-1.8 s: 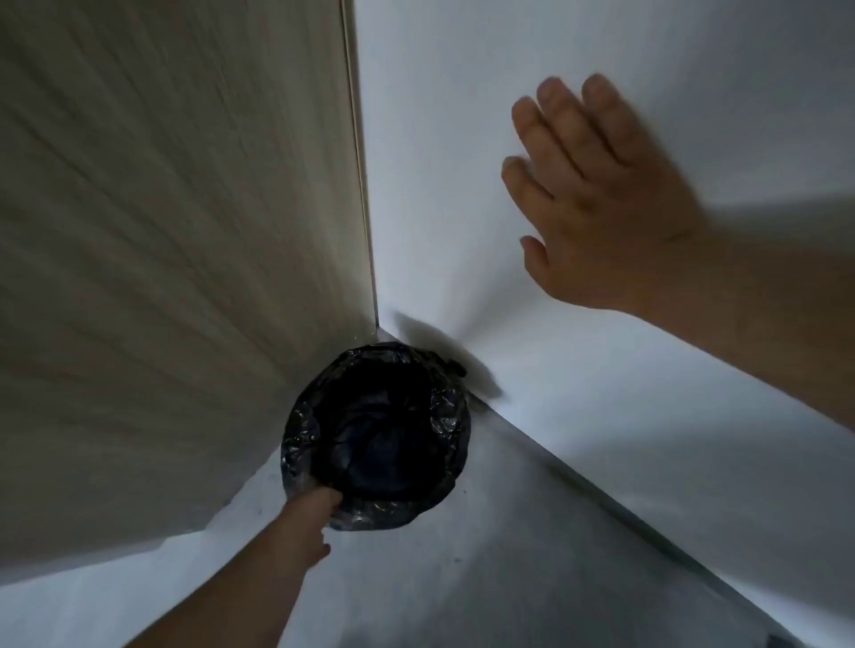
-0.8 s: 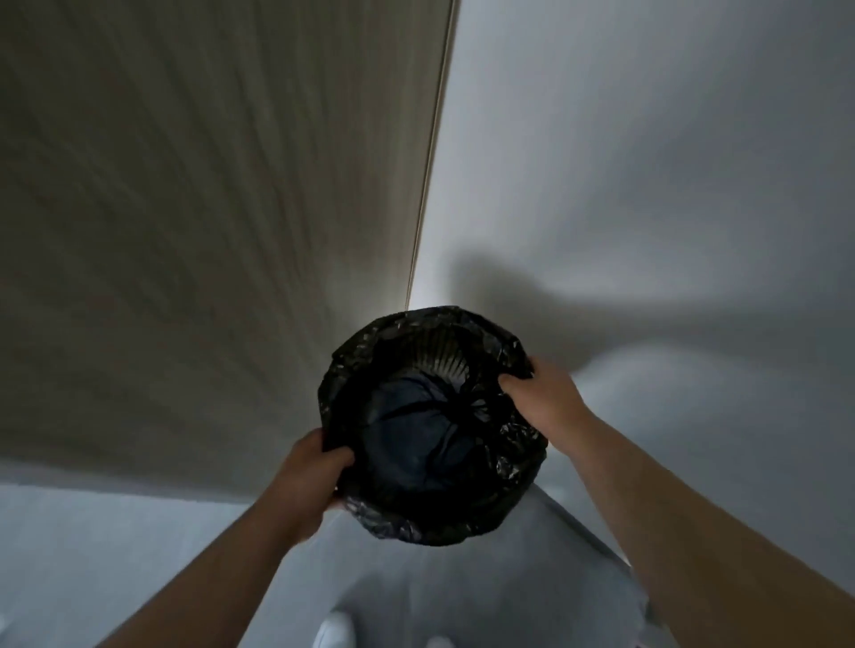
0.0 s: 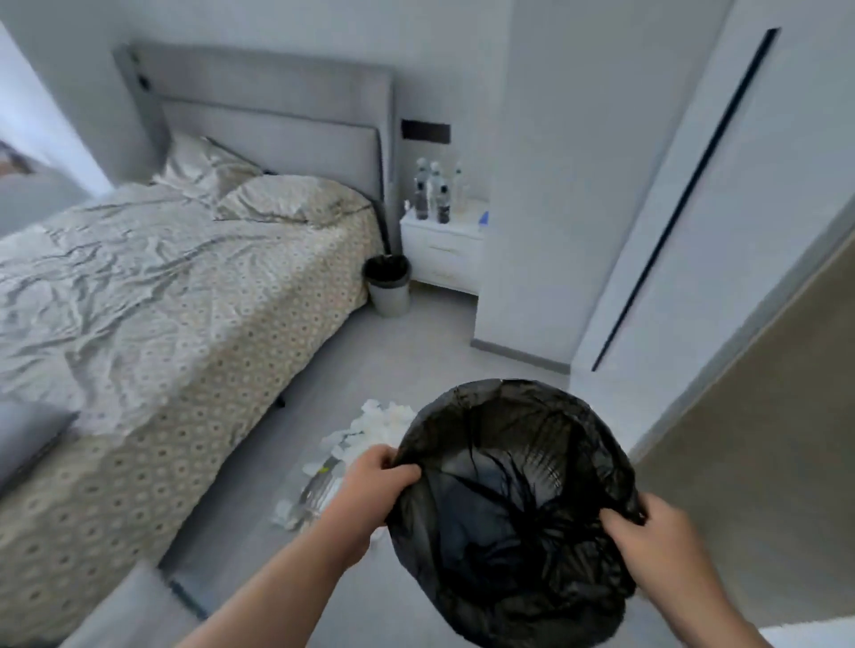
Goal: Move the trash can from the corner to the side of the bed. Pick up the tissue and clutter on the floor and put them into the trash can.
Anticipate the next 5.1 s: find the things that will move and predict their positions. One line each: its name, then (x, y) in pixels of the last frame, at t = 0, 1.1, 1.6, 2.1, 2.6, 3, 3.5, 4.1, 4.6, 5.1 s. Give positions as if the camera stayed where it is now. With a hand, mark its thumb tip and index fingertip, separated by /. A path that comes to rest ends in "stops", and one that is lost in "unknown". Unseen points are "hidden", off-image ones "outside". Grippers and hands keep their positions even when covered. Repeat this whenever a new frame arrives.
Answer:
trash can with black liner: (513, 514) (244, 284) (227, 269) (256, 365) (264, 415) (273, 434) stops
silver foil bag: (318, 488) (318, 488) (318, 488) (318, 488) (318, 488) (318, 488) (318, 488) (338, 495) (341, 496) (314, 469)
left hand: (417, 473)/(413, 471) (176, 283)/(177, 285) (180, 268)/(182, 269) (223, 365)/(220, 366) (233, 418)/(237, 421) (247, 437)/(248, 440) (241, 419)/(244, 412) (344, 495)/(315, 481) (329, 483)/(329, 471) (292, 459)/(291, 458)
right hand: (601, 513)/(603, 527) (305, 272)/(308, 278) (280, 268)/(278, 273) (288, 365)/(286, 364) (296, 407)/(294, 407) (301, 423)/(302, 427) (314, 415)/(327, 411) (362, 448)/(379, 438) (364, 454)/(367, 449) (365, 432)/(365, 429)

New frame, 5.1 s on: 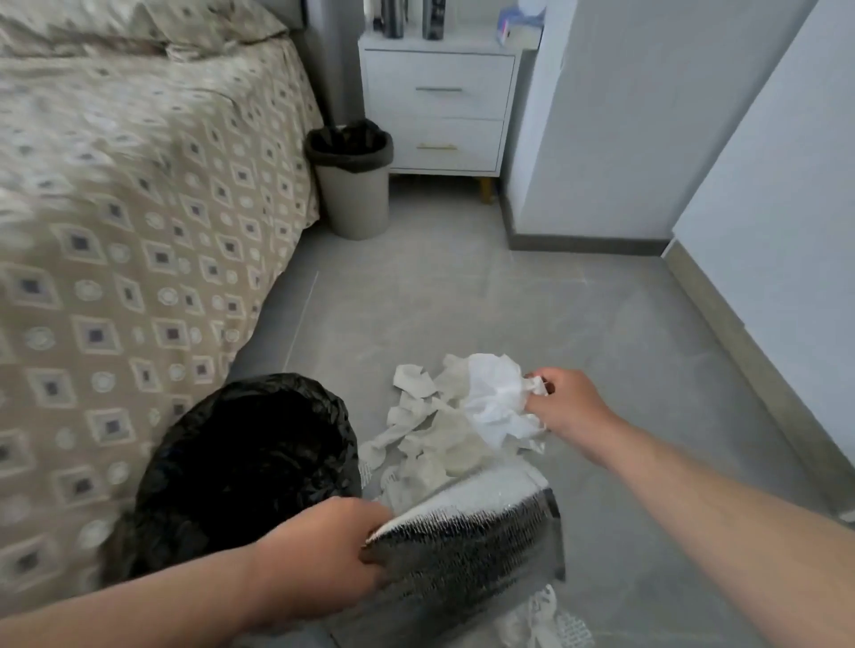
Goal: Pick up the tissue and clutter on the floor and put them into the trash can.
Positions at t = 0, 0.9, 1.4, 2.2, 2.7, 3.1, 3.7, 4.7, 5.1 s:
silver foil bag: (448, 554) (271, 413) (270, 415) (251, 443) stops
crumpled white tissue: (500, 398) (431, 412) (423, 416) (341, 419) (269, 515) (261, 520) hidden (267, 539) (267, 539)
white tissue piece: hidden hidden hidden hidden hidden hidden hidden (469, 479) (376, 444)
white tissue clump: hidden hidden hidden hidden hidden hidden hidden (498, 462) (483, 435)
left hand: (389, 559)/(382, 556) (247, 472)/(226, 468) (220, 399)/(168, 356) (188, 465)/(175, 432) (169, 483)/(171, 454) (164, 490)/(167, 452) (379, 552)/(396, 479) (440, 474)/(455, 467) (329, 445)/(352, 440)
right hand: (524, 403)/(519, 397) (460, 417)/(445, 406) (449, 422)/(432, 412) (362, 416)/(345, 403) (282, 515)/(271, 499) (236, 547)/(272, 491) (468, 437)/(464, 436) (501, 492)/(489, 496) (519, 443)/(508, 442)

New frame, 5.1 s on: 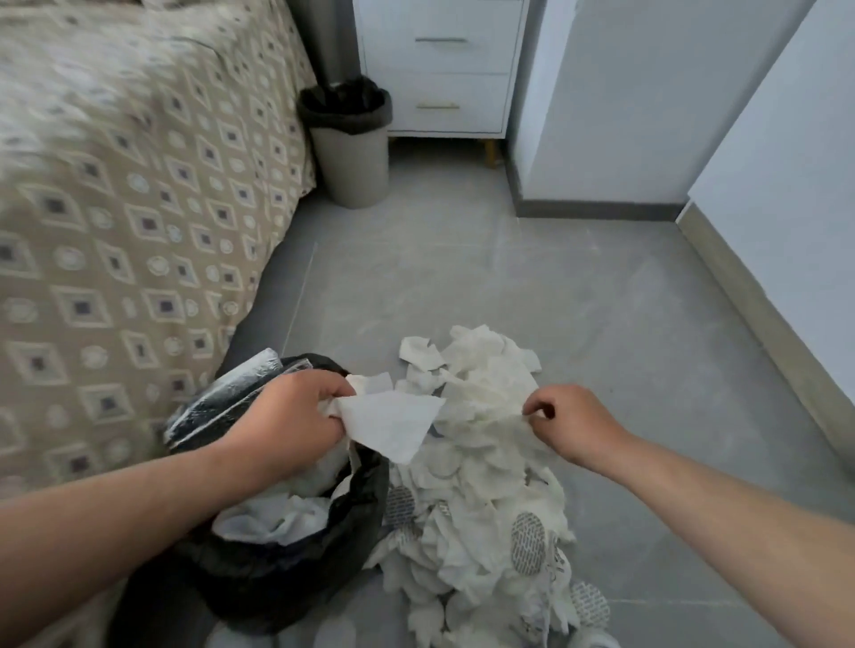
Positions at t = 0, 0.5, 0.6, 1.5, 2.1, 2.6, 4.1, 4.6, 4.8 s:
white tissue piece: (385, 418) (300, 480) (295, 484) hidden hidden hidden hidden hidden hidden
white tissue clump: (494, 408) (462, 412) (464, 406) (185, 451) (193, 494) (308, 474) (308, 474) hidden hidden
tissues with printed round seal: (528, 542) (528, 542) (528, 542) (528, 542) (528, 542) (528, 542) (542, 378) (437, 354) (426, 355)
crumpled white tissue bunch: hidden hidden hidden hidden hidden (471, 519) (473, 481) (274, 454) (293, 486)
left hand: (334, 420)/(358, 415) (301, 498)/(286, 441) (292, 494)/(285, 442) (214, 555)/(163, 468) (200, 555)/(171, 461) (477, 537)/(460, 487) (446, 496)/(425, 499) (248, 477)/(244, 475) (258, 508)/(254, 507)
right hand: (534, 415)/(522, 414) (512, 402)/(501, 402) (511, 391)/(501, 389) (291, 440)/(275, 444) (266, 483)/(280, 440) (547, 470)/(539, 471) (548, 380)/(542, 362) (440, 353)/(430, 332) (426, 354)/(416, 334)

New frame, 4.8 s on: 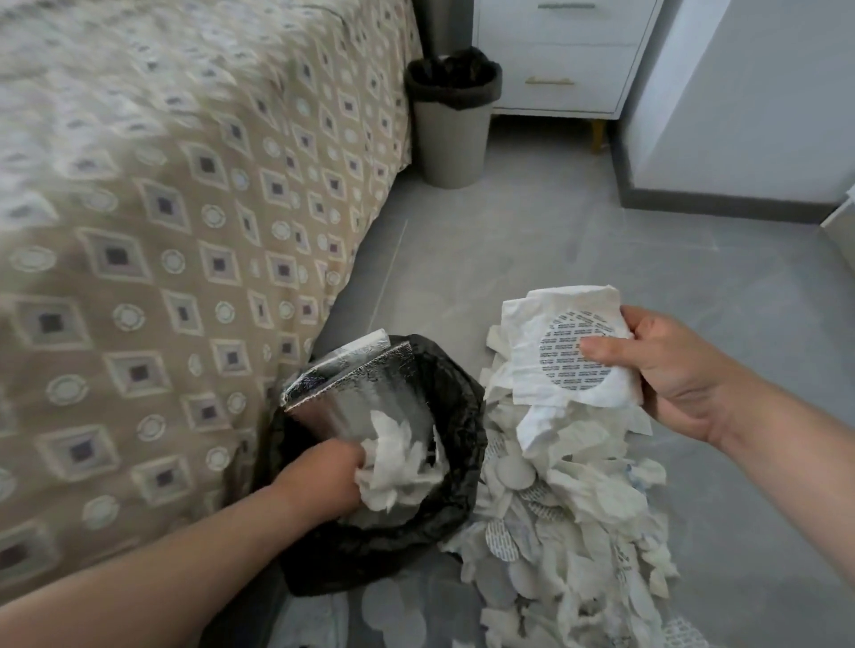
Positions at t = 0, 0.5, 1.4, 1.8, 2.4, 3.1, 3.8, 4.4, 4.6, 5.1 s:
tissues with printed round seal: (574, 351) (494, 340) (368, 477) (378, 464) (378, 464) (378, 464) (378, 464) hidden hidden hidden
crumpled white tissue: hidden hidden hidden hidden (581, 431) (585, 455) (439, 392) (401, 458) hidden hidden
white tissue bunch: hidden hidden hidden hidden (604, 489) (649, 488) (595, 380) (489, 376) (392, 421) (371, 459)
left hand: (364, 479)/(357, 477) (376, 508)/(373, 443) (321, 513)/(277, 424) (543, 564)/(538, 478) (578, 417)/(549, 393) (563, 461)/(566, 466) (407, 425)/(390, 429) (391, 474)/(388, 404) (329, 468)/(322, 440) (320, 527)/(303, 425)
right hand: (580, 350)/(563, 327) (508, 345)/(478, 317) (363, 480)/(387, 414) (614, 374)/(605, 372) (565, 529)/(583, 472) (683, 507)/(696, 513) (628, 406)/(616, 395) (503, 391)/(494, 374) (416, 409)/(418, 408) (384, 507)/(368, 418)

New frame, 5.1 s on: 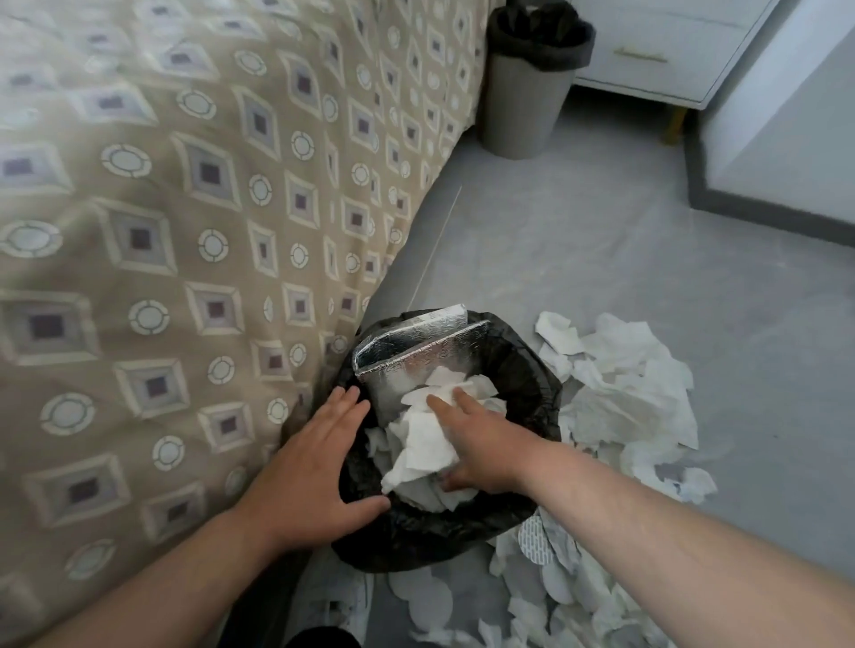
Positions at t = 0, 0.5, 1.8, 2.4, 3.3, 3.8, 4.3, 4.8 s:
tissue bunch with green wrapper: hidden hidden (578, 531) (630, 534) (467, 384) (466, 432) (477, 444) (432, 452)
small white tissue wad: hidden hidden (646, 545) (727, 496) (774, 427) (722, 433) (705, 433) (516, 344)
left hand: (389, 500)/(372, 390) (420, 461)/(401, 389) (579, 513)/(587, 516) (644, 479)/(644, 486) (457, 308)/(467, 302) (444, 403)/(453, 400) (486, 448)/(487, 384) (405, 495)/(363, 395)
right hand: (441, 486)/(429, 391) (482, 435)/(475, 375) (642, 574)/(646, 529) (749, 511)/(741, 484) (778, 441)/(794, 410) (723, 445)/(724, 418) (709, 447)/(705, 415) (524, 342)/(524, 314)

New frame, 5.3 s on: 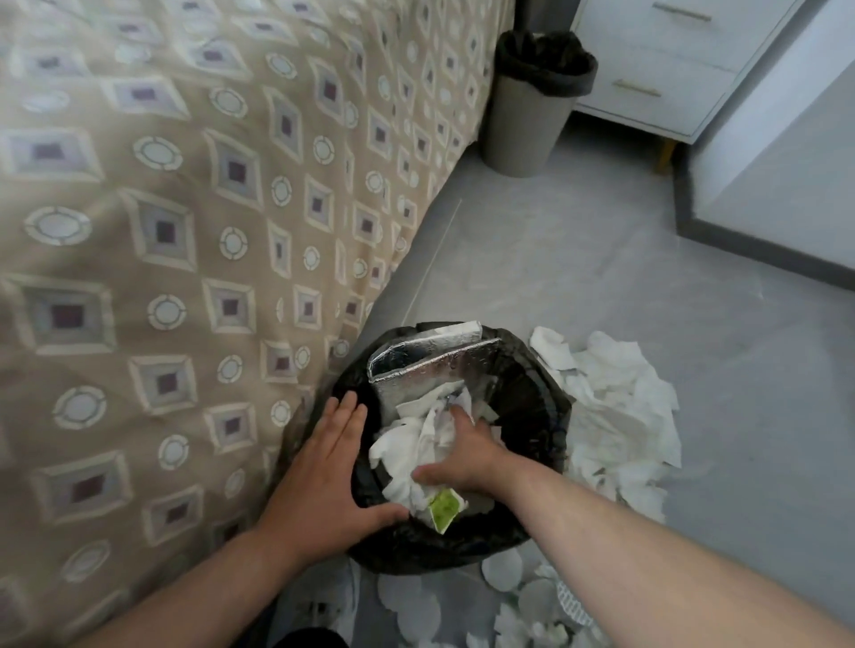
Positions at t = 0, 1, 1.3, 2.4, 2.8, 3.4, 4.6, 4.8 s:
round seals and tissue scrap: hidden outside outside (608, 563) (640, 408) (484, 458) hidden hidden
tissue bunch with seal and printed wrapper: hidden (620, 611) (609, 609) (691, 523) (763, 448) (658, 412) (426, 453) (430, 448)
left hand: (406, 509)/(360, 392) outside/(437, 563) outside/(449, 566) (598, 566)/(636, 591) (614, 364)/(617, 374) (492, 501)/(475, 419) (402, 491)/(346, 430) (400, 514)/(357, 384)
right hand: (411, 475)/(452, 403) (670, 589)/(656, 548) outside/(602, 527) (702, 519)/(703, 504) (752, 444)/(764, 419) (656, 418)/(672, 391) (421, 479)/(440, 401) (431, 461)/(448, 384)

